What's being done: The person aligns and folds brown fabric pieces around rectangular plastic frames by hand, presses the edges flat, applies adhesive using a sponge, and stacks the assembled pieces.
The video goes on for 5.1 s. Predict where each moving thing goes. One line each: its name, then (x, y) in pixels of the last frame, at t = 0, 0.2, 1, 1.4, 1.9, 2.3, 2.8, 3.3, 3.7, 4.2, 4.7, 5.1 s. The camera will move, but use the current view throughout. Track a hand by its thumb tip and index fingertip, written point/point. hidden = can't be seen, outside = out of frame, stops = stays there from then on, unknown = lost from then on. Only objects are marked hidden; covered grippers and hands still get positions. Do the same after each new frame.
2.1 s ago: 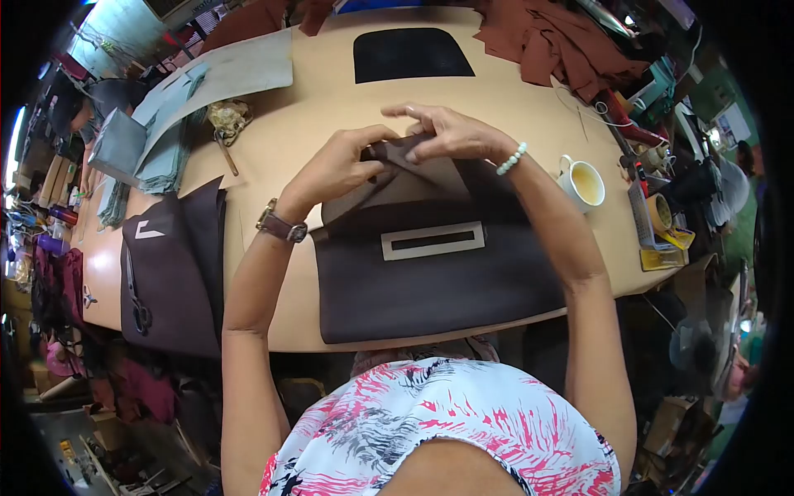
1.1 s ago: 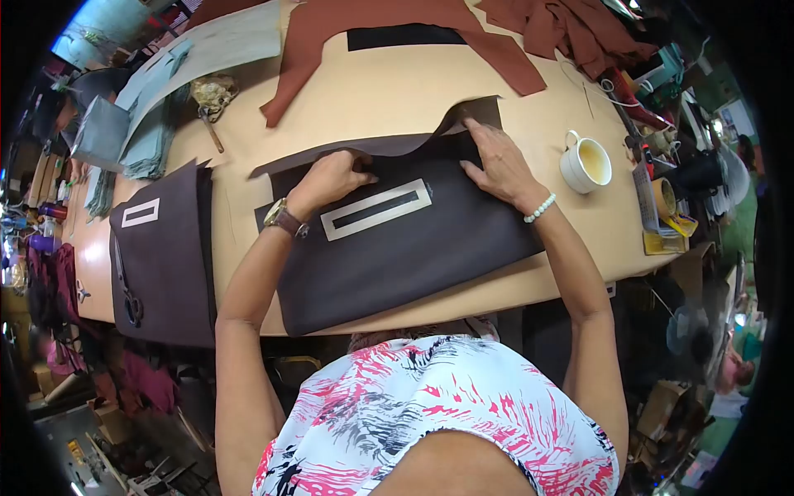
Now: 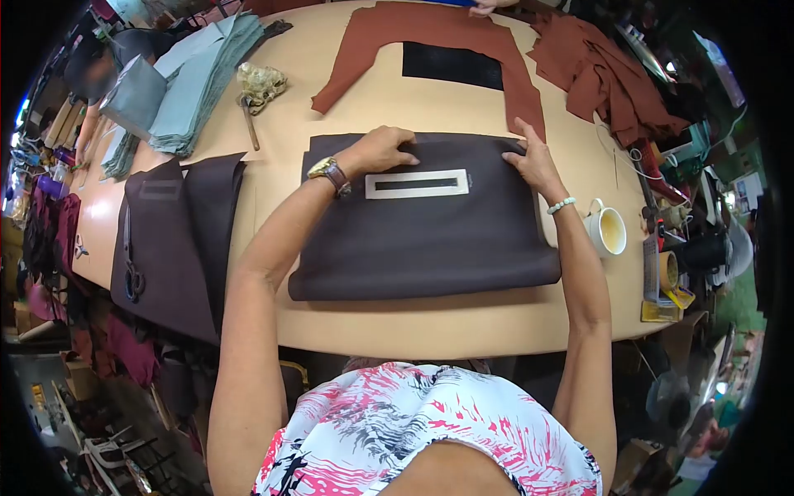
brown fabric piece with rectangular frame: (424, 221) (427, 213) (422, 212) (426, 215) (419, 222) (427, 255) (428, 259) (493, 316) (477, 294) (593, 368) (579, 426) (576, 399)
left hand: (416, 161)/(410, 148) (347, 156)/(348, 137) (321, 148)/(315, 127) (318, 148)/(313, 127) (366, 186)/(355, 144) (428, 334)/(424, 290) (321, 281)/(300, 280) (366, 337)/(358, 284) (363, 245)/(366, 221) (510, 330)/(533, 301) (540, 392)/(559, 379) (538, 365)/(552, 346)
right hand: (505, 155)/(515, 118) (515, 157)/(530, 125) (514, 148)/(536, 125) (520, 151)/(545, 132) (523, 154)/(549, 130) (434, 334)/(454, 296) (529, 269)/(573, 247) (564, 323)/(605, 291) (555, 241)/(599, 222) (618, 382)/(642, 380) (613, 425)/(633, 417) (621, 356)/(637, 349)

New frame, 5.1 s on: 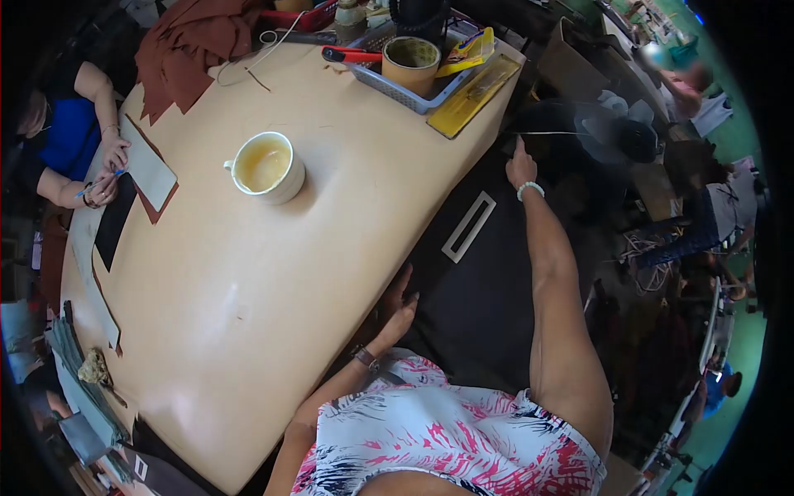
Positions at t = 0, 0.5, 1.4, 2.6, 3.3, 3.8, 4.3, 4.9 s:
brown fabric piece with rectangular frame: (486, 283) (457, 316) stops
brown fabric piece with rectangular frame: (167, 471) (167, 471) (177, 492) (192, 467) (236, 392) (233, 386) (259, 362) (275, 360)
left hand: (413, 296)/(407, 265) (434, 333)/(418, 298) (161, 466)/(156, 468) outside (223, 411)/(190, 393) (210, 406)/(164, 388) (232, 389)/(188, 365) (245, 395)/(201, 369)
right hand: (512, 160)/(519, 135) (521, 165)/(536, 160) (228, 414)/(194, 397) (159, 433)/(149, 420) (228, 310)/(226, 241) (254, 313)/(254, 252) (317, 299)/(301, 233) outside/(127, 480)

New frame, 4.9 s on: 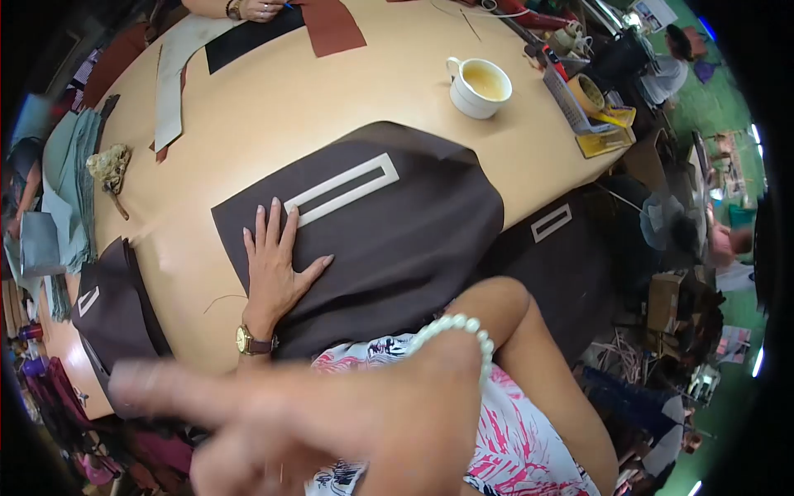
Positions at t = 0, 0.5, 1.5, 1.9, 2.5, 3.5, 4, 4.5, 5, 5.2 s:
right hand: (306, 465)/(176, 244) (263, 433)/(146, 246) (508, 90)/(508, 76) (442, 159)/(412, 133) (405, 189)/(388, 156) (374, 204)/(356, 167) (472, 104)/(495, 75) (517, 86)/(512, 75) (422, 194)/(380, 166) (414, 199)/(378, 168)

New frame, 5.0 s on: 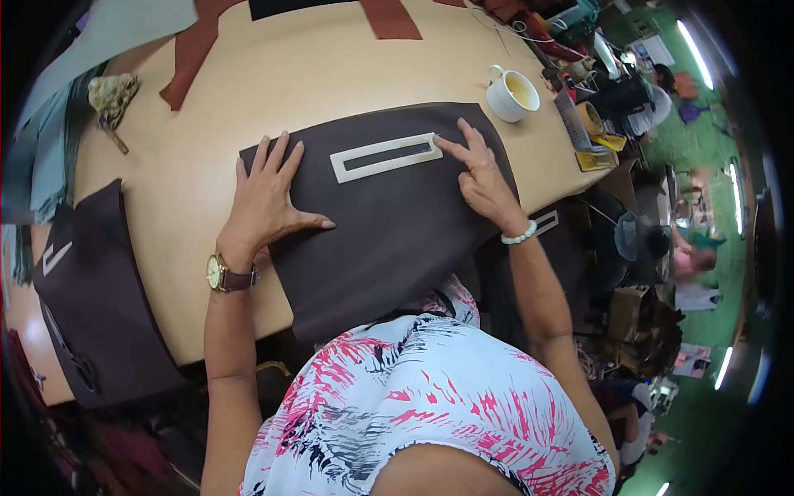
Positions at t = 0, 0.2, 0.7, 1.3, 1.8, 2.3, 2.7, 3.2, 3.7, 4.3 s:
brown fabric piece with rectangular frame: (385, 217) (385, 217) (385, 217) (375, 224) (375, 222) (380, 210) (391, 200) outside (332, 3) (350, 146)
left hand: (325, 229)/(296, 145) (325, 228)/(295, 144) (325, 226)/(295, 144) (332, 228)/(295, 153) (338, 291)/(298, 229) (314, 298)/(287, 298) (251, 199)/(240, 194) unknown
right hand: (469, 174)/(436, 141) (455, 178)/(426, 145) (444, 164)/(441, 127) (417, 173)/(396, 139) (367, 184)/(333, 156) (491, 168)/(509, 136) (517, 153)/(536, 127) outside outside (455, 91)/(489, 52)

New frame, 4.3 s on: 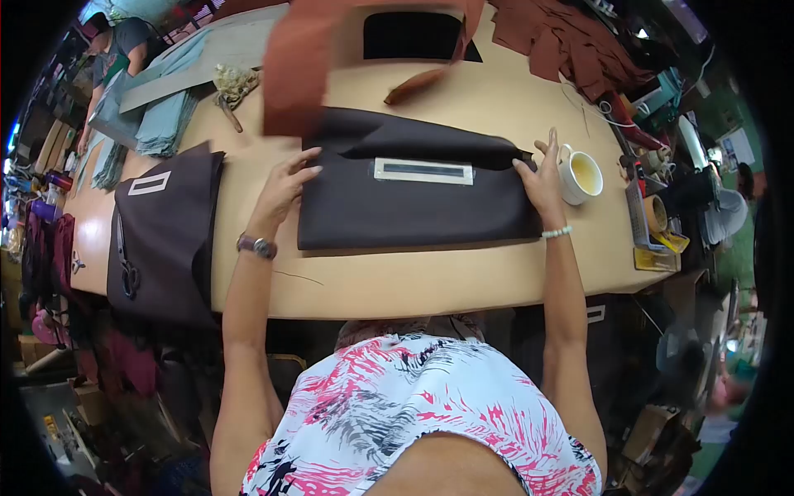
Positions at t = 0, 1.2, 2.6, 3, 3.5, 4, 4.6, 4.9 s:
brown fabric piece with rectangular frame: (419, 192) (404, 156) (408, 239) (409, 223) (405, 227) (391, 229) (389, 236) (408, 227)
left hand: (318, 174)/(321, 153) (312, 126)/(312, 108) (332, 201)/(327, 175) (330, 202)/(326, 172) (294, 200)/(289, 172) (306, 224)/(317, 185) (266, 237)/(267, 182) (293, 228)/(288, 201)
right hand: (519, 164)/(557, 130) (520, 120)/(557, 90) (363, 155)/(352, 106) (472, 97)/(459, 66) (438, 181)/(408, 129) (402, 177)/(396, 131) (501, 241)/(475, 180) (499, 157)/(508, 123)

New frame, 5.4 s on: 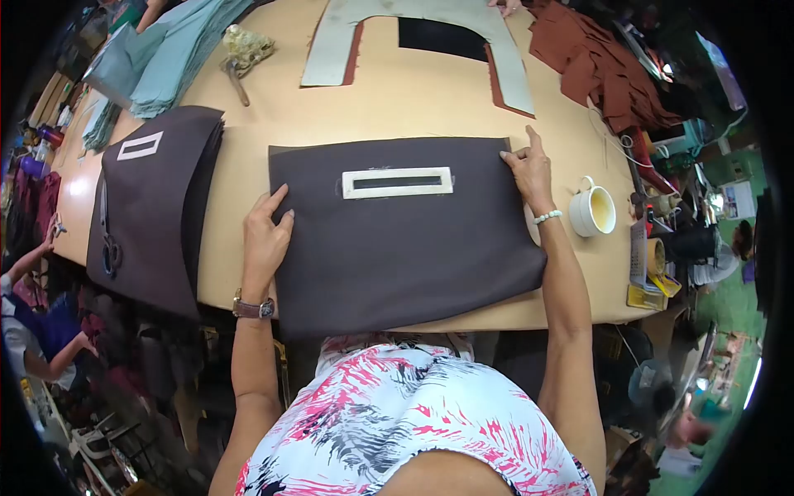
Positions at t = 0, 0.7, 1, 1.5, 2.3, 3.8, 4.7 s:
brown fabric piece with rectangular frame: (403, 236) (395, 232) (395, 232) (395, 232) (412, 220) (406, 227) (403, 254)
left hand: (288, 213)/(284, 187) (328, 210)/(306, 162) (344, 229)/(312, 169) (292, 237)/(249, 220) (425, 295)/(425, 252) (313, 177)/(289, 171) (314, 204)/(296, 171)
right hand: (504, 155)/(526, 128) (427, 181)/(410, 142) (386, 208)/(365, 170) (515, 220)/(552, 197) (521, 262)/(556, 240) (523, 204)/(570, 189) (527, 230)/(572, 203)

